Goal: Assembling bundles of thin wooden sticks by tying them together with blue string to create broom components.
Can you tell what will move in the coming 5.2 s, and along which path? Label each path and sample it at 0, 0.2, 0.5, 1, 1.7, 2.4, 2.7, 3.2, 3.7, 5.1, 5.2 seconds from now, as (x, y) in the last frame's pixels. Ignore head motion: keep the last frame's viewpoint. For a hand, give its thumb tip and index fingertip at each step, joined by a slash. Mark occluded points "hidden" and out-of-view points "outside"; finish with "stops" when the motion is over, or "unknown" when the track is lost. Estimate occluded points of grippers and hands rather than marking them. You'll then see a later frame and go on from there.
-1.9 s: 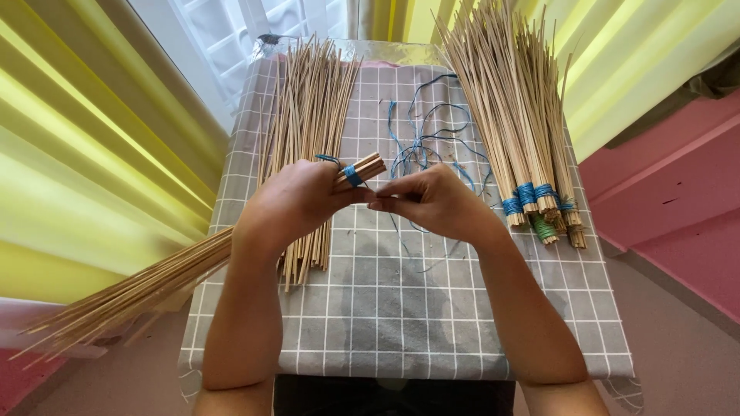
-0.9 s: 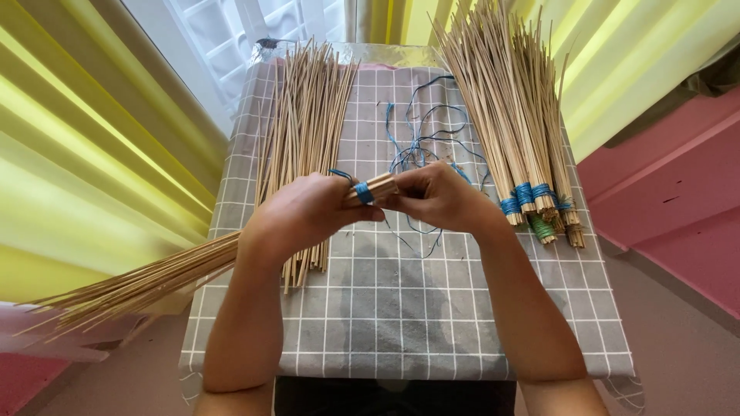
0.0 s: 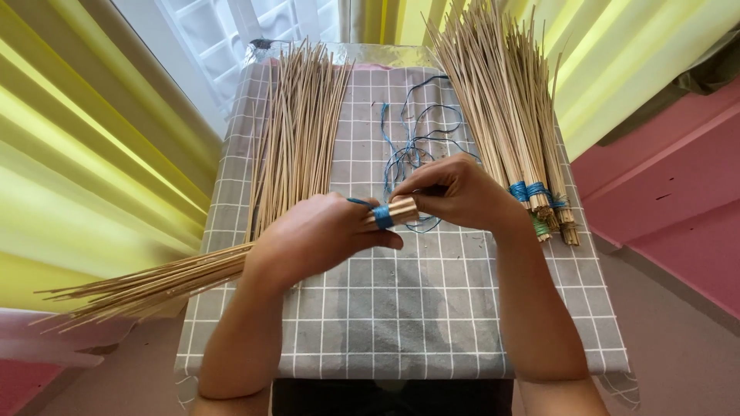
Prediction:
bundle of thin wooden sticks: (231, 265) (209, 259) (208, 281) (233, 264) (211, 282) (212, 260) (200, 276) (224, 285) (222, 267) (249, 264) (251, 263)
blue binding string: (383, 216) (349, 184) (380, 205) (392, 221) (374, 203) (357, 195) (345, 175) (398, 223) (360, 180) (406, 218) (401, 214)
left hand: (401, 243)/(370, 240) (381, 203)/(343, 214) (401, 226)/(368, 229) (407, 251)/(370, 248) (392, 213)/(360, 225) (375, 216)/(348, 223) (361, 192)/(331, 202) (398, 244)/(378, 244) (378, 199)/(357, 200) (431, 248)/(392, 232) (427, 241)/(390, 231)
right hand: (400, 200)/(391, 199) (381, 204)/(372, 206) (397, 197)/(391, 203) (400, 198)/(391, 198) (395, 198)/(390, 203) (384, 200)/(376, 199) (389, 202)/(385, 204) (407, 195)/(405, 201) (387, 185)/(377, 186) (414, 194)/(401, 199) (413, 193)/(397, 195)

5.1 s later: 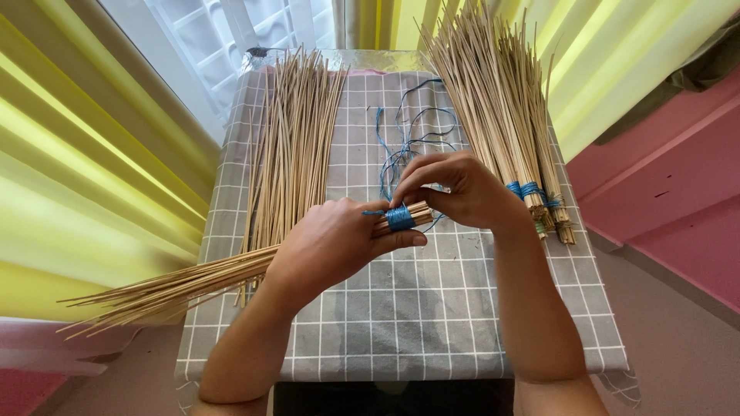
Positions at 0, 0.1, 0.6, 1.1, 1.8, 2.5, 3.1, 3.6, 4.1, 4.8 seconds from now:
bundle of thin wooden sticks: (245, 267) (247, 266) (251, 272) (250, 278) (228, 274) (244, 261) (259, 296) (264, 298) (281, 317) (294, 328)
blue binding string: (399, 218) (394, 215) (398, 233) (398, 238) (357, 184) (358, 188) (351, 197) (348, 191) (341, 190) (316, 193)
left hand: (423, 247)/(386, 233) (419, 240)/(383, 232) (426, 257)/(390, 250) (426, 270)/(395, 248) (387, 203)/(363, 209) (391, 206)/(362, 226) (387, 211)/(368, 222) (387, 202)/(375, 212) (358, 185)/(329, 245) (336, 179)/(365, 236)
right hand: (406, 195)/(393, 200) (406, 194)/(390, 196) (397, 189)/(384, 198) (393, 190)/(379, 210) (387, 180)/(384, 161) (391, 190)/(377, 173) (385, 196)/(373, 178) (380, 196)/(380, 156) (362, 207)/(356, 206) (390, 196)/(382, 191)

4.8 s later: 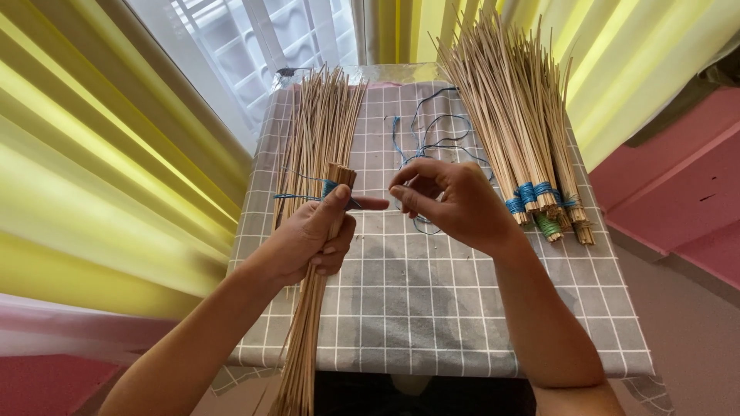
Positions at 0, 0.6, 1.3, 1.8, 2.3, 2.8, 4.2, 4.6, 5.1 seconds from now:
bundle of thin wooden sticks: (309, 306) (309, 341) (300, 336) (298, 338) (292, 332) (287, 338) outside stops
blue binding string: (331, 190) (392, 259) (379, 251) (390, 270) (392, 280) (382, 272) (397, 333) stops
left hand: (347, 177)/(373, 227) (418, 264)/(379, 315) (399, 253)/(379, 310) (410, 280)/(398, 330) (411, 293)/(390, 338) (402, 281)/(377, 327) (392, 327)/(394, 347) (396, 329)/(404, 349) (393, 328)/(400, 346)
right hand: (398, 192)/(391, 188) (388, 234)/(367, 239) (392, 224)/(372, 227) (404, 237)/(372, 236) (404, 265)/(400, 264) (383, 260)/(374, 264) (413, 346)/(411, 348) (411, 353)/(413, 351) (403, 357)/(411, 355)

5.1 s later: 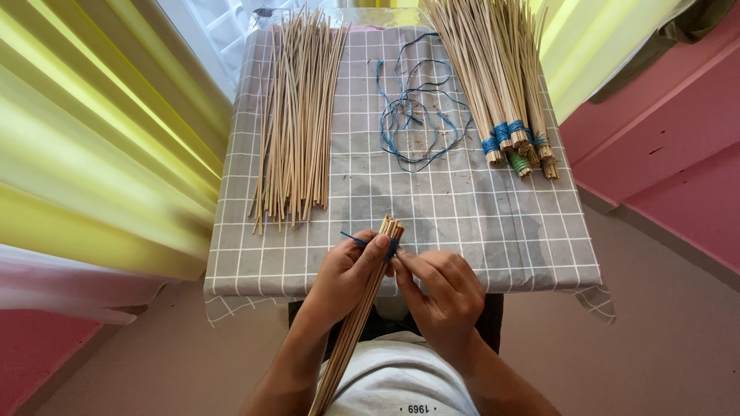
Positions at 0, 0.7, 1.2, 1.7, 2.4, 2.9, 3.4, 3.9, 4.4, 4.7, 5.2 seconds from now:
left hand: (385, 240)/(390, 259) (383, 237)/(400, 254) (391, 237)/(408, 254) (392, 241)/(411, 258) (392, 235)/(392, 270) (372, 220)/(372, 241) (374, 227)/(364, 241) (373, 225)/(365, 242) (377, 240)/(377, 222) (376, 237)/(373, 232) (379, 241)/(383, 239)
right hand: (395, 260)/(403, 257) (411, 252)/(412, 242) (410, 255)/(408, 254) (403, 259)/(398, 258) (408, 249)/(408, 254) (397, 240)/(397, 244) (395, 240)/(396, 245) (392, 240)/(395, 243) (396, 241)/(397, 244) (394, 241)/(396, 243) (386, 240)/(386, 233)

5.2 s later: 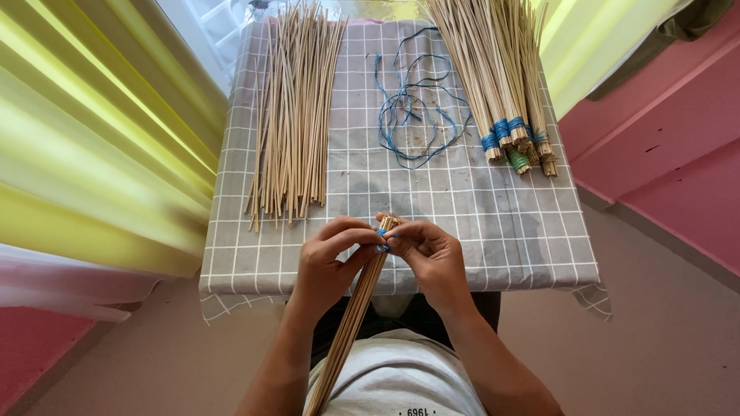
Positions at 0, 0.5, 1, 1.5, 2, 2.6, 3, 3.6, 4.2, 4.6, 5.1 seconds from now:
blue binding string: (382, 239) (391, 243) (394, 243) (391, 243) (390, 239) (394, 246) (391, 246) (397, 247) (393, 247) stops
left hand: (377, 240)/(381, 239) (385, 246)/(391, 245) (391, 252)/(395, 251) (394, 252)/(391, 252) (387, 250)/(388, 246) (390, 248)/(392, 244) (384, 244)/(385, 241) (389, 247)/(389, 246) (392, 245)/(391, 243) (388, 243)/(387, 244) (380, 245)/(383, 241)
right hand: (384, 239)/(384, 233) (404, 238)/(398, 233) (401, 238)/(396, 233) (405, 236)/(394, 231) (407, 242)/(400, 240) (406, 247)/(401, 247) (418, 247)/(410, 261) (445, 241)/(439, 250) (416, 252)/(411, 232) (413, 249)/(411, 237) (414, 254)/(410, 239)

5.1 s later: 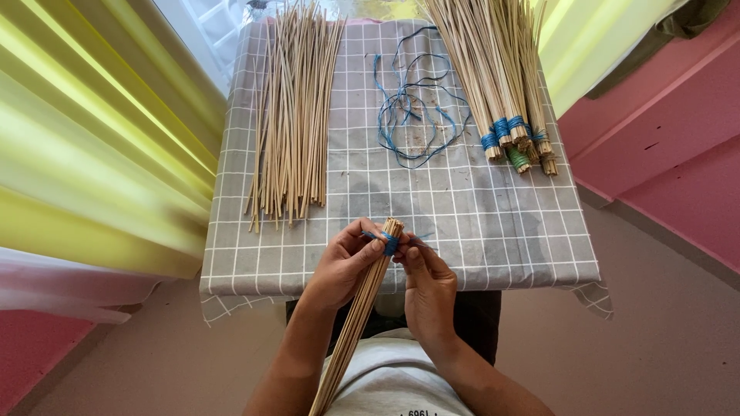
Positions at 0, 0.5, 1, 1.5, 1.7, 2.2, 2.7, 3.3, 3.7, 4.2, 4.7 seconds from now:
left hand: (380, 243)/(383, 240) (381, 241)/(381, 239) (383, 243)/(382, 242) (389, 249)/(386, 243) (384, 246)/(387, 245) (383, 246)/(390, 246) (396, 246)/(397, 225) (389, 237)/(393, 234) (383, 234)/(387, 233) (389, 240)/(386, 242) (397, 241)/(398, 241)
right hand: (413, 252)/(409, 238) (411, 245)/(407, 234) (410, 249)/(408, 246) (400, 252)/(396, 251) (394, 245)/(393, 243) (398, 245)/(395, 237) (399, 243)/(396, 235) (401, 242)/(395, 237) (389, 269)/(404, 239) (398, 256)/(401, 248) (412, 251)/(411, 255)

